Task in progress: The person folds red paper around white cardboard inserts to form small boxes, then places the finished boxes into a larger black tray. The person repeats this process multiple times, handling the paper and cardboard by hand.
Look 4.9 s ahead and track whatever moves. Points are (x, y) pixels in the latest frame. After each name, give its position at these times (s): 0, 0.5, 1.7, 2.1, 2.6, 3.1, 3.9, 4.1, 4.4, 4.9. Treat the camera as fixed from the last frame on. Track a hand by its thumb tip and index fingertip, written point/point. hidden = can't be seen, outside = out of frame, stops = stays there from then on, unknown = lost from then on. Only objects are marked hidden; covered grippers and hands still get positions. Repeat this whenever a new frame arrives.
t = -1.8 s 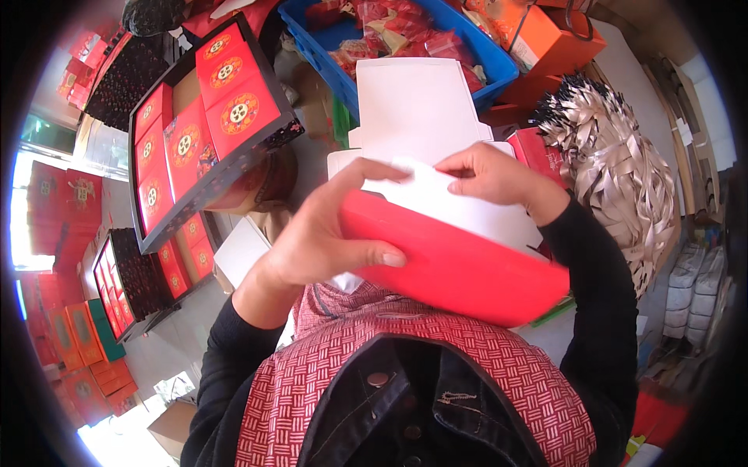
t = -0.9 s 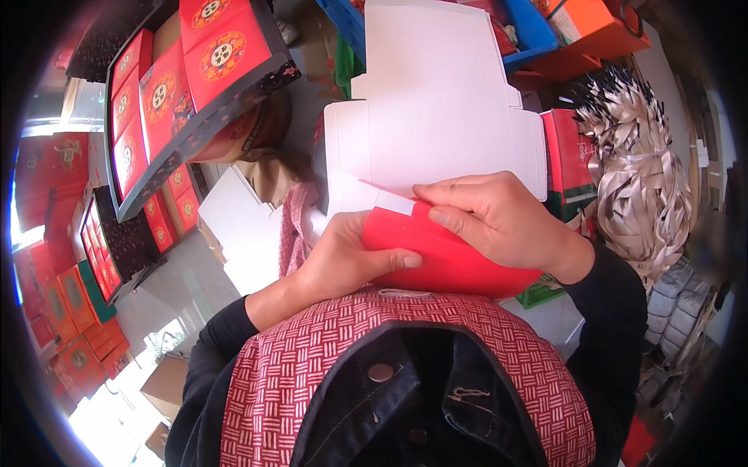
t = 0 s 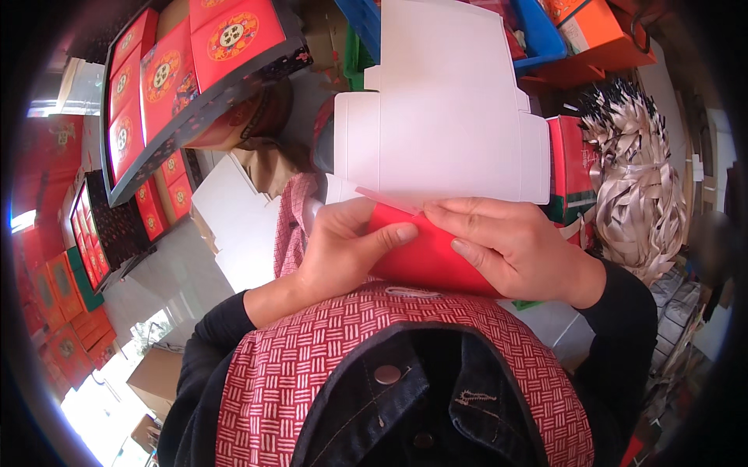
red folding cardboard box: (435, 252) (434, 256) (442, 115) (435, 116) (421, 113) (416, 113) (420, 111) (414, 112) (419, 114) (436, 144)
left hand: (409, 230)/(416, 212) (405, 233)/(412, 220) (449, 192)/(448, 165) (440, 178)/(438, 143) (436, 178)/(442, 148) (434, 178)/(442, 151) (438, 187)/(436, 149) (434, 190)/(432, 152) (443, 196)/(441, 156) (439, 225)/(446, 187)
right hand: (460, 243)/(432, 212) (457, 249)/(422, 222) (470, 185)/(482, 130) (491, 157)/(479, 131) (478, 146)/(466, 132) (479, 142)/(466, 132) (473, 171)/(474, 149) (474, 172)/(480, 149) (471, 171)/(481, 149) (456, 138)/(452, 113)

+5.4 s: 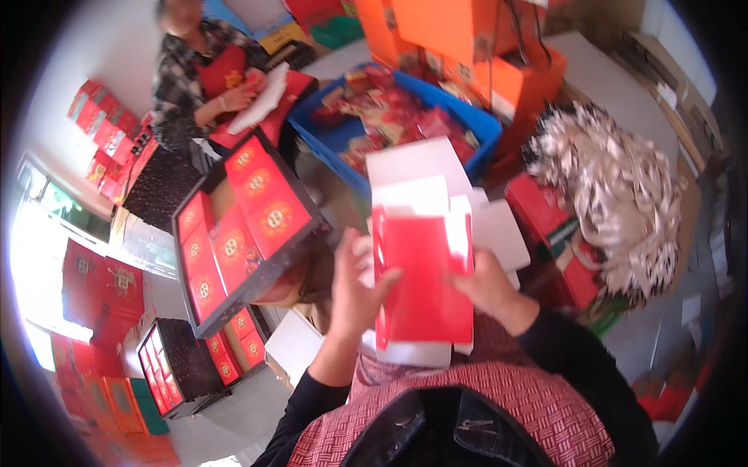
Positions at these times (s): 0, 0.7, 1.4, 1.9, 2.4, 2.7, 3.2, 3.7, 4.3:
red folding cardboard box: (423, 278) (427, 276) (432, 269) (434, 269) (434, 272) (435, 272) (437, 276) (437, 272) (416, 285)
left hand: (389, 270)/(356, 232) (393, 239)/(382, 212) (390, 228)/(398, 217) (395, 233)/(381, 211) (399, 239)/(396, 217) (393, 236)/(394, 219) (397, 237)/(396, 217) (393, 232)/(397, 222) (392, 230)/(395, 215)
right hand: (441, 274)/(441, 259) (459, 236)/(453, 203) (432, 184)/(442, 197) (412, 212)/(403, 207) (408, 217)/(404, 212) (464, 203)/(454, 197) (444, 216)/(437, 209) (479, 197)/(471, 202) (432, 230)/(431, 224)

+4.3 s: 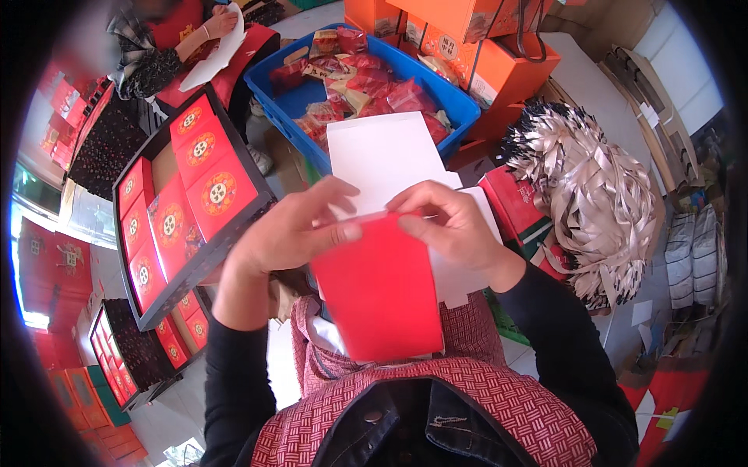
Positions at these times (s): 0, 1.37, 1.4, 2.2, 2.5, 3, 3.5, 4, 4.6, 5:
red folding cardboard box: (380, 286) (262, 174) (263, 173) (396, 320) (404, 318) (395, 304) (397, 302) (393, 307) (390, 309) (397, 306)
left hand: (354, 220)/(356, 201) (197, 230)/(190, 208) (202, 228)/(195, 205) (341, 299)/(333, 260) (347, 279)/(359, 258) (351, 270)/(352, 242) (352, 258)/(367, 250) (357, 271)/(348, 255) (370, 277)/(338, 246) (358, 270)/(357, 258)
right hand: (402, 224)/(400, 217) (300, 34)/(303, 0) (297, 26)/outside (427, 312)/(444, 253) (449, 286)/(434, 246) (435, 251)/(423, 238) (435, 216)/(421, 211) (377, 254)/(356, 239) (377, 254)/(359, 248) (426, 213)/(415, 203)

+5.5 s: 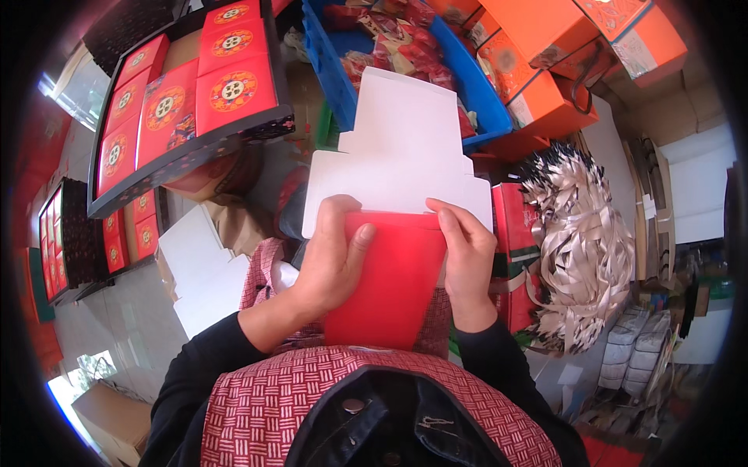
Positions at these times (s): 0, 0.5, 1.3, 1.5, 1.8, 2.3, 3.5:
red folding cardboard box: (388, 278) (382, 285) (379, 287) (382, 284) (382, 267) (372, 144) (183, 43)
left hand: (369, 229)/(356, 206) (391, 248)/(375, 218) (383, 246)/(368, 220) (376, 237)/(362, 216) (347, 174)/(363, 179) (308, 158)/(322, 150) (164, 47)/(152, 48)
right hand: (439, 215)/(432, 204) (437, 234)/(430, 226) (432, 242)/(425, 228) (444, 240)/(445, 205) (415, 241)/(406, 216) (404, 169)/(400, 151) (279, 100)/(301, 73)

